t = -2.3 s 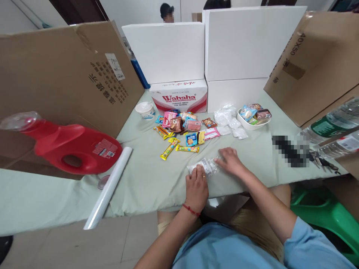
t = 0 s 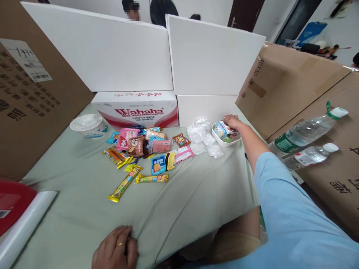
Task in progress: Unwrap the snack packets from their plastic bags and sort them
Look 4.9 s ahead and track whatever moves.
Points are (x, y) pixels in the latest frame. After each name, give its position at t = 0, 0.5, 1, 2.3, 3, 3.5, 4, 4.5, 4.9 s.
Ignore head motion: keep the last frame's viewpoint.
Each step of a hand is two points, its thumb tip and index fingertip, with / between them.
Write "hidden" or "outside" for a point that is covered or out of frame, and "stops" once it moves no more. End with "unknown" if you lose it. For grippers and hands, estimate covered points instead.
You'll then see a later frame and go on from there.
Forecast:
white bowl of snack packets: hidden (224, 134) (223, 133) (236, 105) hidden hidden (235, 108) stops
white paper bowl with blue print: (89, 126) (89, 126) (89, 126) (89, 126) (89, 126) (105, 145) (175, 220) (174, 220) (182, 228)
wad of crumpled plastic wrap: (87, 121) (87, 121) (87, 121) (87, 121) (87, 121) (94, 143) (164, 232) (165, 235) (179, 235)

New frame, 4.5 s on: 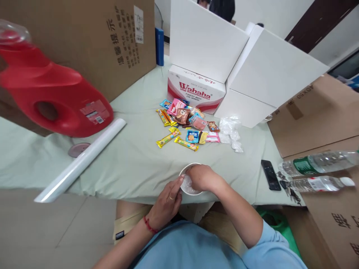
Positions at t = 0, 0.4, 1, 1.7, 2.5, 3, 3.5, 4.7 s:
white paper bowl with blue print: (192, 179) (200, 186) (199, 182) (215, 192) hidden hidden hidden hidden
wad of crumpled plastic wrap: (188, 183) (201, 186) (233, 121) (214, 116) stops
clear plastic wrap sheet: (237, 146) (237, 146) (237, 146) (237, 146) (237, 146) (237, 146) (238, 147) (229, 141)
left hand: (179, 192)/(184, 179) (187, 193)/(193, 180) (187, 193)/(194, 191) (205, 202)/(213, 201) (164, 179)/(166, 176) (160, 175)/(163, 175) (162, 176)/(166, 176) (164, 176)/(167, 172)
right hand: (193, 183)/(190, 179) (205, 188)/(195, 178) (232, 125)/(236, 123) (229, 210)/(220, 203) (274, 133)/(273, 132) (258, 164)/(254, 164) (239, 150)/(240, 151) (230, 149)/(231, 151)

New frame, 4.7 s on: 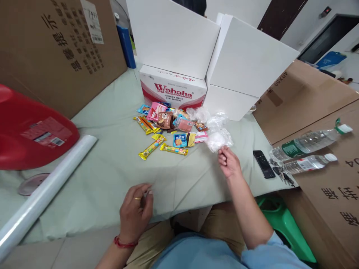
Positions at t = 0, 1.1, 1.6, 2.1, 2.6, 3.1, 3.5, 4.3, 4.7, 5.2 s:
clear plastic wrap sheet: (219, 139) (182, 191) (193, 189) (197, 190) (194, 179) (190, 178) (196, 173) (187, 176) (187, 175) (190, 177)
left hand: (152, 193)/(155, 188) (171, 178)/(171, 187) (165, 178)/(162, 179) (198, 185)/(192, 177) (170, 190)/(162, 173) (165, 194)/(150, 180) (167, 198)/(170, 183) (167, 185)/(165, 189) (166, 184)/(163, 188) (173, 193)/(168, 194)
right hand: (221, 148)/(222, 149) (194, 187)/(191, 187) (210, 173)/(210, 177) (210, 181)/(210, 183) (225, 170)/(225, 173) (223, 168)/(222, 166) (182, 181)/(175, 173) (175, 192)/(166, 194) (180, 196)/(172, 198) (177, 192)/(177, 193)

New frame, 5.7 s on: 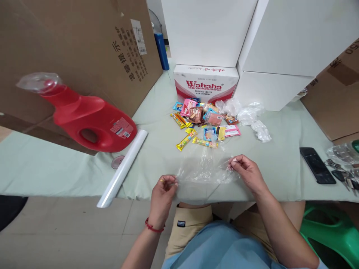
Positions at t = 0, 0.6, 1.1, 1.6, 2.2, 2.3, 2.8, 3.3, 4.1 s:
clear plastic wrap sheet: (205, 167) (219, 169) (217, 175) (218, 172) (219, 174) (216, 172) (222, 181) (222, 178) (219, 179)
brown snack packet: (195, 115) (195, 115) (195, 115) (195, 115) (213, 124) (218, 144) (221, 167) (220, 160) (213, 166)
left hand: (177, 182)/(173, 179) (204, 163)/(207, 153) (204, 171)/(205, 158) (204, 171)/(200, 155) (203, 171)/(201, 156) (203, 171)/(201, 156) (204, 172)/(198, 155) stops
right hand: (232, 163)/(232, 164) (245, 168)/(245, 171) (230, 168)/(224, 159) (211, 129)/(207, 124) (218, 121)/(217, 120) (223, 139)/(221, 138) (226, 169)/(214, 165) (223, 166)/(213, 153) (209, 136)/(208, 127)

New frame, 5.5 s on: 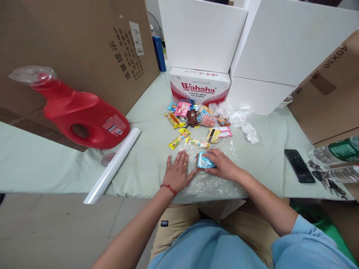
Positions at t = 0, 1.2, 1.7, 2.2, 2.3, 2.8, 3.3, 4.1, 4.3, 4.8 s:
clear plastic wrap sheet: (210, 178) (210, 174) (210, 173) (207, 167) (207, 164) (208, 160) (209, 159) (210, 159) (207, 162) (211, 163)
left hand: (195, 170)/(189, 153) (187, 166)/(186, 152) (177, 171)/(189, 164) (185, 178)/(186, 179) (184, 168)/(184, 173) (171, 157)/(171, 157) (198, 170)/(202, 165) (198, 170)/(202, 165) (199, 171)/(204, 165) (174, 152)/(179, 152)
right hand: (206, 171)/(201, 156) (226, 196)/(220, 173) (230, 183)/(224, 182) (223, 157)/(221, 161) (223, 156)/(222, 160) (224, 141)/(224, 140) (206, 146)/(204, 146) (205, 148)/(205, 147) (208, 156)/(204, 155) (208, 177)/(201, 177)

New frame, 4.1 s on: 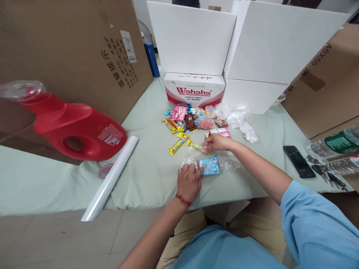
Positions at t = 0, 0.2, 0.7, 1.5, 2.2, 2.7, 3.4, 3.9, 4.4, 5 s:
wad of crumpled plastic wrap: (219, 111) (219, 111) (219, 111) (219, 111) (219, 111) (219, 111) (219, 111) (219, 111) (219, 111) (212, 109)
clear plastic wrap sheet: (211, 162) (208, 166) (212, 166) (215, 162) (214, 160) (203, 161) (220, 171) (272, 132) (257, 115) (257, 114)
brown snack packet: hidden hidden hidden hidden hidden hidden (220, 170) (273, 131) (257, 114) (257, 114)
blue snack packet: (209, 166) (210, 168) (208, 164) (205, 165) (207, 162) (213, 169) (223, 181) (266, 139) (253, 121) (255, 120)
left hand: (200, 175)/(204, 169) (201, 175)/(205, 169) (174, 158)/(180, 158) (200, 169)/(199, 171) (206, 178)/(213, 166) (195, 196)/(200, 187) (215, 173)/(210, 166) (184, 173)/(180, 169) (176, 176)/(175, 171) (175, 178)/(175, 173)
right hand: (206, 151)/(206, 150) (209, 159)/(205, 159) (210, 180)/(203, 181) (211, 176)/(201, 170) (222, 158)/(223, 159) (188, 175)/(196, 162) (229, 171)/(224, 161) (273, 136)/(273, 131) (258, 115)/(260, 114) (214, 111)/(214, 108)

